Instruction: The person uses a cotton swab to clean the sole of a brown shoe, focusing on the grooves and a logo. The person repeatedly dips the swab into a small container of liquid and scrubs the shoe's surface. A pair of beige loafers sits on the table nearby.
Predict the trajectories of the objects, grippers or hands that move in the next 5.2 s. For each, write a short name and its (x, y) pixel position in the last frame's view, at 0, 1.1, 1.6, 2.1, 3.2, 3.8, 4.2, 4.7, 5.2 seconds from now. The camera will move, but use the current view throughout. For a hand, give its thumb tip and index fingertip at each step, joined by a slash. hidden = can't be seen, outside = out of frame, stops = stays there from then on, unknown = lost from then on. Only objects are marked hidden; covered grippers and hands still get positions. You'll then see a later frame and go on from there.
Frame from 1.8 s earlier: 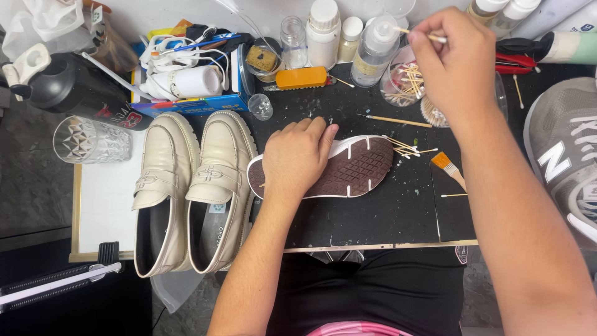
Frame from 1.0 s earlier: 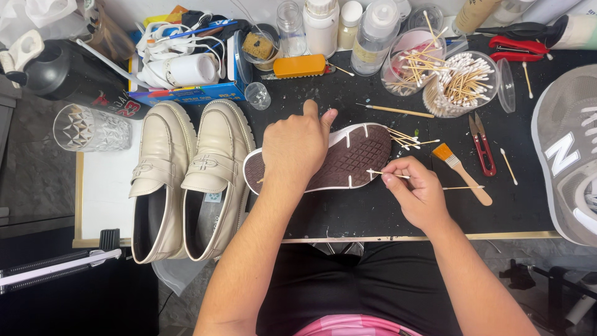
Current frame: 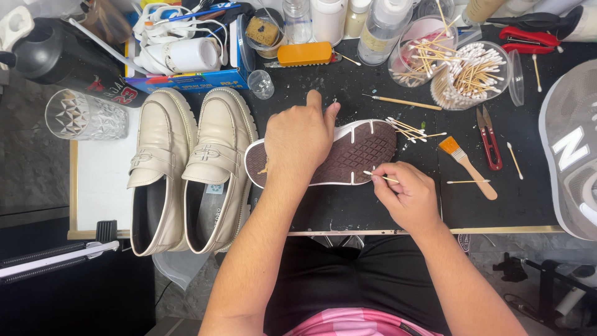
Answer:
wooden cotton swab: (383, 177) (381, 181) (375, 177) (384, 176) (387, 152) (385, 151) (385, 151) (385, 151) (377, 149)
left hand: (336, 105)/(312, 110) (335, 105)/(312, 111) (336, 106)/(312, 112) (336, 112)/(315, 117) (339, 126)/(317, 143) stops
right hand: (374, 178)/(378, 173) (372, 182)/(374, 179) (370, 180)/(372, 174) (376, 177)/(377, 171) (382, 153)/(383, 149) (379, 150)/(379, 145) (380, 152)/(380, 148) (379, 149)/(380, 145) (372, 148)/(374, 145)

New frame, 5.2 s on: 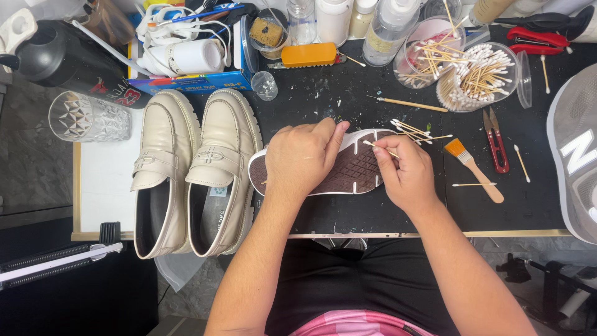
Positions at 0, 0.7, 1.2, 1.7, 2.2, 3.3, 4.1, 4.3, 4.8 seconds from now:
wooden cotton swab: (383, 150) (390, 153) (381, 142) outside (445, 17) (379, 150) (385, 154) (386, 154) (381, 152)
right hand: (378, 149)/(380, 146) (384, 153)/(386, 150) (377, 145)/(377, 139) (444, 9)/(442, 4) (436, 27)/(438, 23) (369, 150)/(373, 146) (377, 153)/(381, 152) stops

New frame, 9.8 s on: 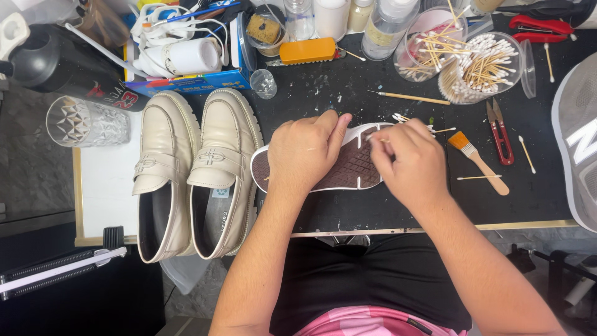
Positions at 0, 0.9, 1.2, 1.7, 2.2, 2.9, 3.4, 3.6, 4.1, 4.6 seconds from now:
wooden cotton swab: (384, 141) (397, 131) (426, 151) (425, 166) (422, 166) (423, 167) (400, 149) (392, 143) (388, 140) (388, 137)
left hand: (349, 117)/(329, 132) (347, 118)/(327, 134) (343, 118)/(324, 138) (339, 133)/(326, 137) (335, 134)/(322, 139) (341, 120)/(326, 122) (343, 117)/(326, 120) (343, 117)/(326, 121) (344, 117)/(328, 123) (319, 131)/(323, 134)
right hand: (377, 141)/(381, 141) (385, 132)/(388, 132) (416, 149)/(414, 143) (414, 165)/(417, 160) (411, 164)/(413, 160) (411, 163)/(413, 159) (390, 149)/(394, 145) (383, 144)/(386, 141) (378, 139)/(381, 137) (380, 138)/(382, 136)

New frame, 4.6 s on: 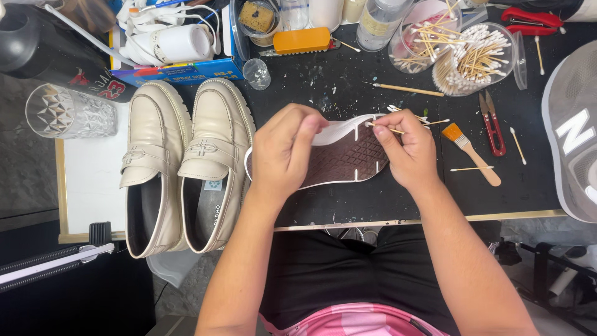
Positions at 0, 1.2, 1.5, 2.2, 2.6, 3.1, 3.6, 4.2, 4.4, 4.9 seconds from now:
wooden cotton swab: (385, 128) (389, 161) (389, 162) (446, 98) (413, 125) hidden hidden hidden hidden hidden
left hand: (317, 119)/(320, 123) (335, 188)/(330, 118) (334, 188)/(331, 118) (336, 187)/(332, 116) (338, 187)/(332, 117) (338, 187)/(333, 118) (339, 186)/(329, 106) (334, 181)/(308, 112) (339, 186)/(295, 123) (337, 186)/(324, 122)
right hand: (378, 129)/(379, 127) (383, 163)/(382, 158) (382, 163)/(383, 159) (439, 98)/(443, 98) (406, 131)/(407, 122) (460, 19)/(469, 11) (415, 129)/(422, 123) (419, 126)/(423, 125) (426, 129)/(427, 127) (430, 143)/(425, 150)

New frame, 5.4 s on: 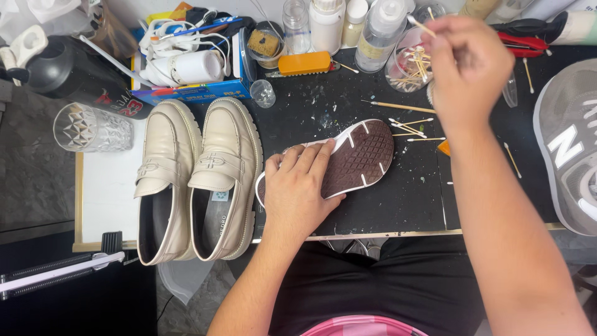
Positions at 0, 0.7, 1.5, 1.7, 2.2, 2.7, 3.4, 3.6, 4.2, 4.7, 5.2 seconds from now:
wooden cotton swab: (425, 29) (419, 51) (389, 177) (390, 173) (385, 172) (410, 152) (407, 135) (405, 146) (396, 159) (404, 146) (395, 163)
right hand: (440, 43)/(438, 50) (439, 50)/(438, 67) (394, 178)/(403, 193) (394, 173)/(405, 188) (390, 172)/(405, 187) (412, 150)/(422, 168) (400, 136)/(404, 131) (397, 147)/(399, 144) (389, 159)/(390, 155) (394, 151)/(396, 148) (388, 163)/(390, 161)

